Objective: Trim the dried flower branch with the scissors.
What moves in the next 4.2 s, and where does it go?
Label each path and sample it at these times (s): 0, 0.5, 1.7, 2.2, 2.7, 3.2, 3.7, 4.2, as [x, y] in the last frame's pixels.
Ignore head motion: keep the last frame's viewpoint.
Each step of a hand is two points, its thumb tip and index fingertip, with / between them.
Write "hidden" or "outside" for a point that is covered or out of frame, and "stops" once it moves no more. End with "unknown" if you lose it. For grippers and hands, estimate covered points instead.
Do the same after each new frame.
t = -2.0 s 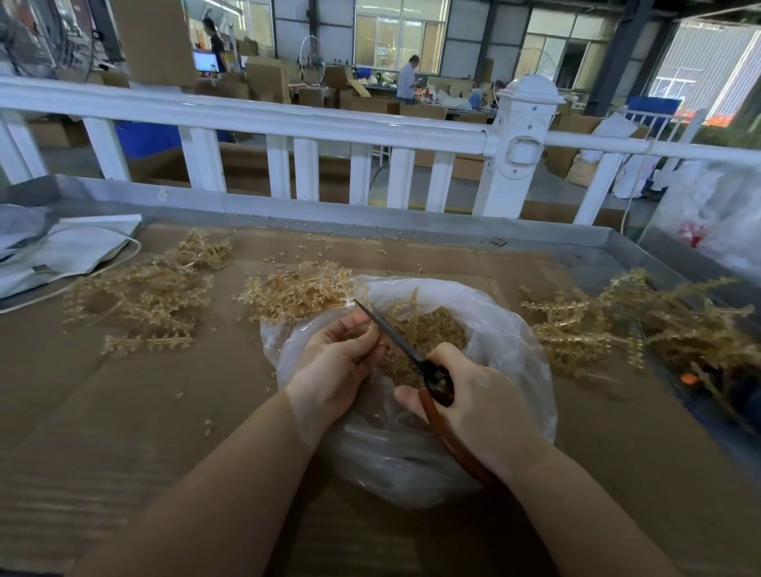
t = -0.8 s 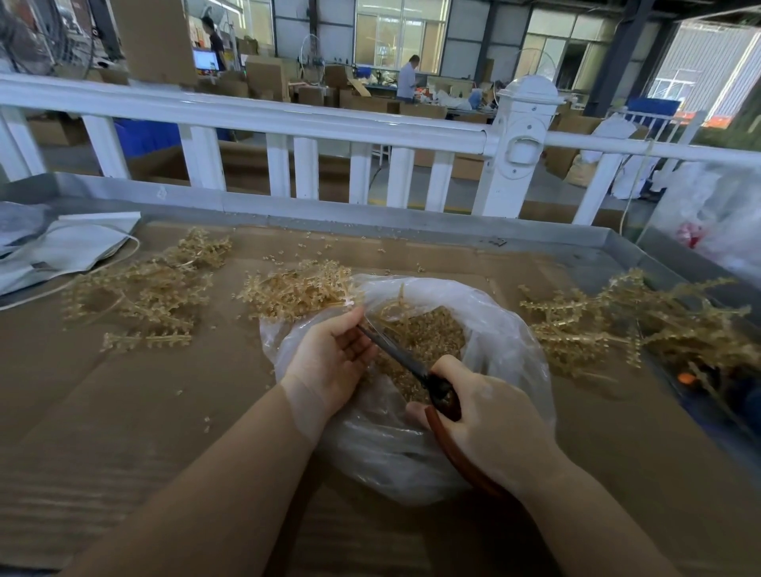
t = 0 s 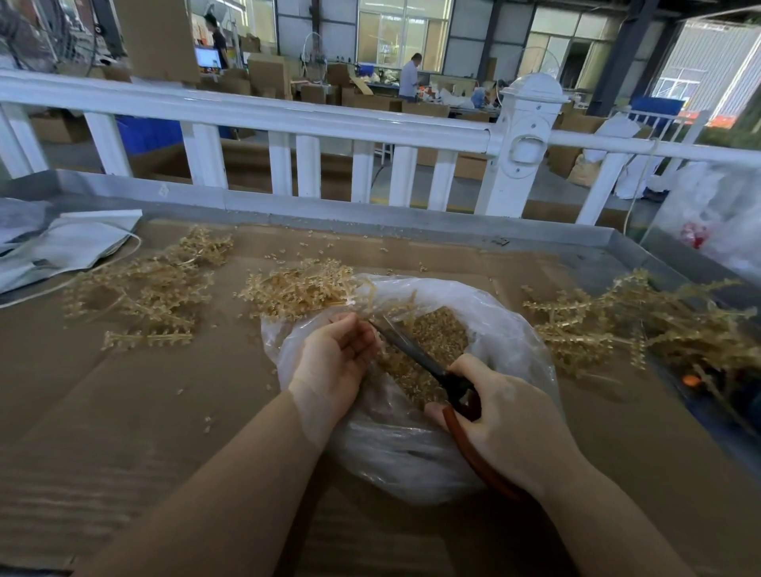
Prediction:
red-handled scissors: [457, 389] [457, 397] [436, 382] [431, 389] [426, 387] [429, 387] [426, 383] [430, 379]
dried flower branch: [385, 316] [393, 319] [409, 324] [407, 327] [412, 322] [411, 325] [414, 325] [406, 323]
left hand: [358, 319]/[365, 315] [376, 312]/[374, 314] [370, 327]/[364, 319] [373, 326]/[368, 320] [370, 326]/[366, 319] [370, 328]/[367, 321] [368, 315]/[372, 317] [373, 321]/[379, 322]
right hand: [421, 406]/[441, 386] [425, 415]/[444, 395] [405, 390]/[425, 364] [408, 388]/[423, 374] [408, 384]/[422, 376] [396, 385]/[422, 379] [388, 391]/[417, 381] [393, 390]/[425, 383]

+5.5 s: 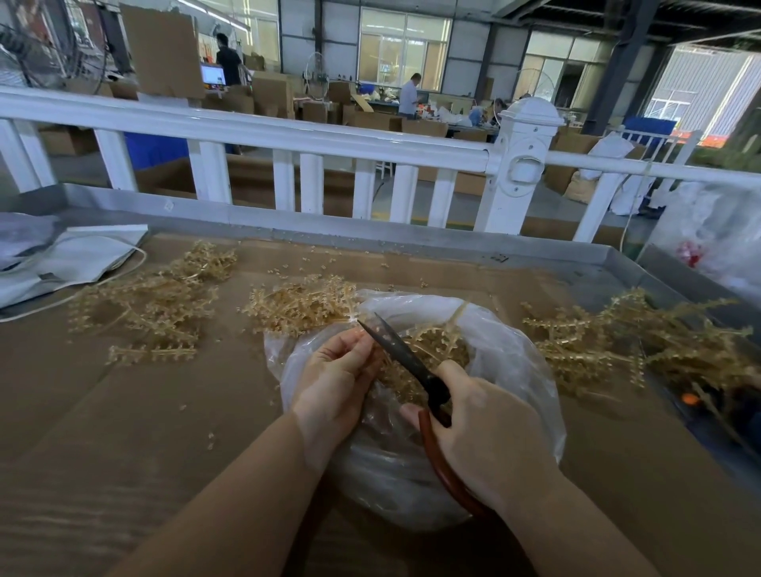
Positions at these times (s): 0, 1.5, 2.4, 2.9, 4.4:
red-handled scissors: [435, 389] [432, 394] [425, 391] [424, 387] [485, 331]
dried flower branch: [416, 344] [407, 349] [418, 348] [423, 346] [448, 336]
left hand: [373, 340]/[374, 335] [370, 337]/[373, 336] [379, 344]/[378, 342] [380, 345]/[378, 344] [440, 328]/[446, 331]
right hand: [396, 403]/[428, 394] [393, 401]/[421, 390] [387, 386]/[416, 392] [384, 379]/[409, 390] [453, 327]/[460, 328]

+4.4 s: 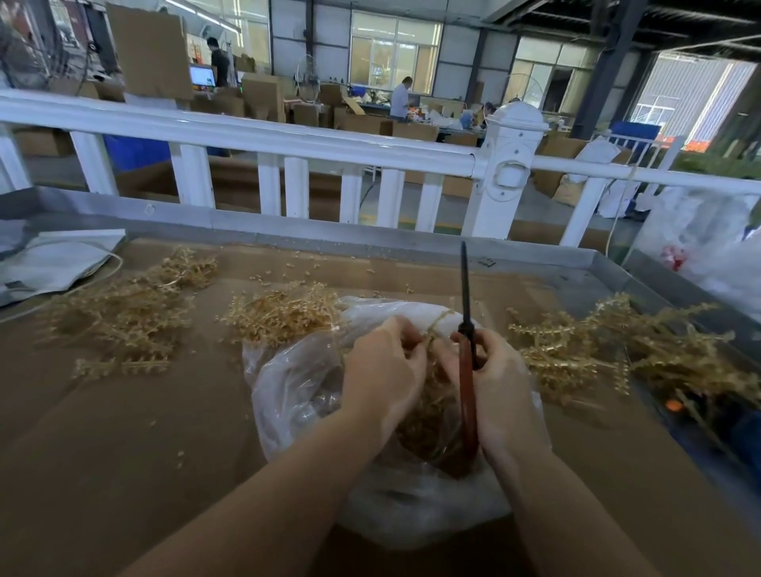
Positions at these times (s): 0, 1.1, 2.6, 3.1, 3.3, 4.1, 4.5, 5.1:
red-handled scissors: [467, 340] [424, 335] [422, 382] [421, 385] [433, 370] [432, 367] [404, 387] [404, 391]
dried flower branch: [430, 345] [379, 349] [353, 356] [355, 357] [355, 355] [351, 331] [338, 332] [345, 340]
left hand: [422, 337]/[428, 339] [405, 367]/[383, 346] [369, 348]/[356, 343] [374, 367]/[356, 349] [383, 371]/[366, 350] [369, 335]/[368, 334] [349, 314]/[357, 324] [361, 326]/[370, 336]
right hand: [435, 336]/[442, 337] [406, 347]/[401, 332] [391, 400]/[412, 372] [393, 401]/[413, 369] [404, 375]/[409, 357] [393, 362]/[412, 366] [363, 394]/[388, 394] [365, 392]/[391, 404]

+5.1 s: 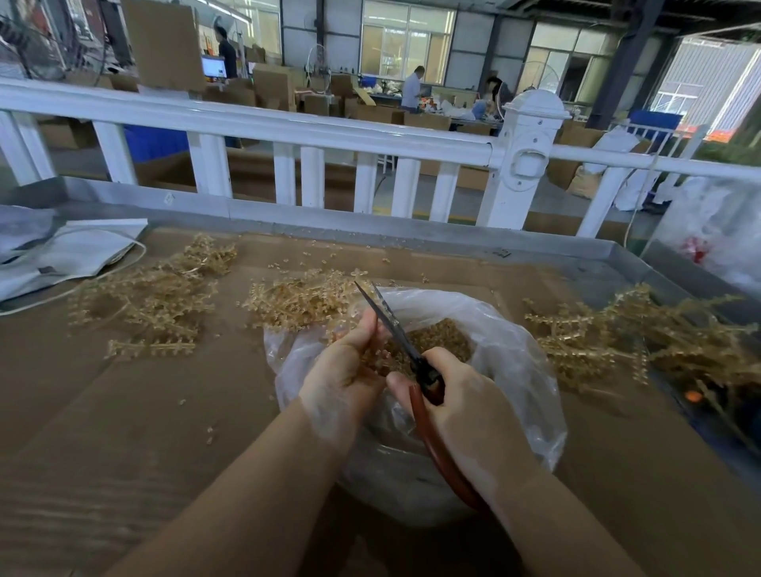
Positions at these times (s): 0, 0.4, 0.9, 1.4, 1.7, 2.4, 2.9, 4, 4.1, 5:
red-handled scissors: [426, 375] [429, 375] [429, 378] [441, 375] [447, 375] [440, 385] [448, 382] [426, 375] stops
dried flower branch: [366, 326] [370, 327] [375, 326] [385, 331] [385, 338] [387, 349] [388, 343] [385, 344] stops
left hand: [381, 313]/[391, 322] [382, 311]/[385, 316] [387, 310]/[393, 320] [389, 315]/[379, 336] [371, 298]/[347, 272] [386, 321]/[379, 321] [384, 326]/[376, 316] [388, 344]/[385, 332] [387, 344]/[386, 330] [386, 334]/[385, 332]
right hand: [387, 375]/[413, 387] [392, 377]/[419, 387] [389, 373]/[414, 388] [402, 370]/[432, 388] [409, 375]/[435, 383] [404, 385]/[428, 390] [409, 381]/[437, 396] [388, 372]/[420, 392] [389, 376]/[426, 396] [385, 370]/[413, 388]

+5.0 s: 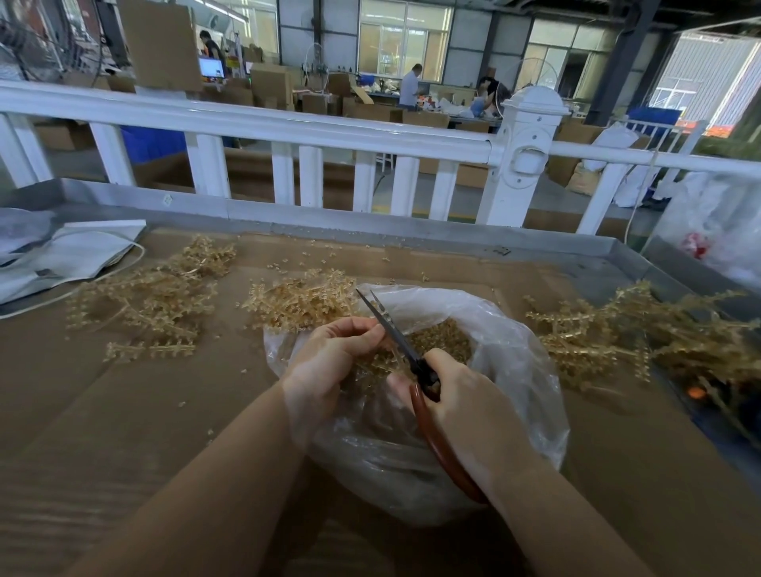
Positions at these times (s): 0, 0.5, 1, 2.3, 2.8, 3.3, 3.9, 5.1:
red-handled scissors: [423, 374] [421, 369] [420, 367] [476, 300] [492, 301] [461, 340] [444, 369] [436, 381]
dried flower branch: [383, 346] [384, 346] [386, 348] [408, 330] [414, 314] [389, 326] [379, 312] [379, 312]
left hand: [387, 333]/[386, 332] [387, 333]/[386, 332] [391, 339]/[389, 336] [382, 334]/[356, 290] [414, 329]/[417, 324] [405, 354]/[398, 328] [380, 324]/[368, 312] [380, 328]/[373, 313]
right hand: [386, 370]/[414, 388] [385, 360]/[416, 386] [388, 354]/[412, 379] [433, 323]/[448, 295] [441, 316]/[460, 288] [436, 352]/[437, 329] [409, 372]/[423, 375] [400, 389]/[421, 391]

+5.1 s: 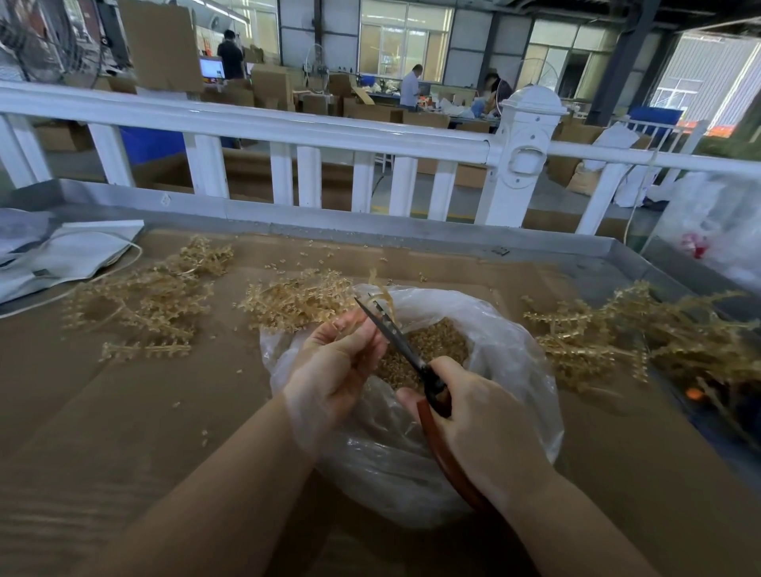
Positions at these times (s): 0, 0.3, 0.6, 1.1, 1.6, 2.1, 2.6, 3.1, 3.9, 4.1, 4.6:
left hand: [375, 329]/[369, 313] [376, 332]/[369, 312] [375, 337]/[369, 324] [375, 344]/[370, 329] [375, 344]/[368, 330] [378, 344]/[374, 331] [377, 348]/[373, 332] [369, 337]/[374, 334] [371, 333]/[364, 339] [371, 334]/[360, 340] [376, 340]/[367, 344]

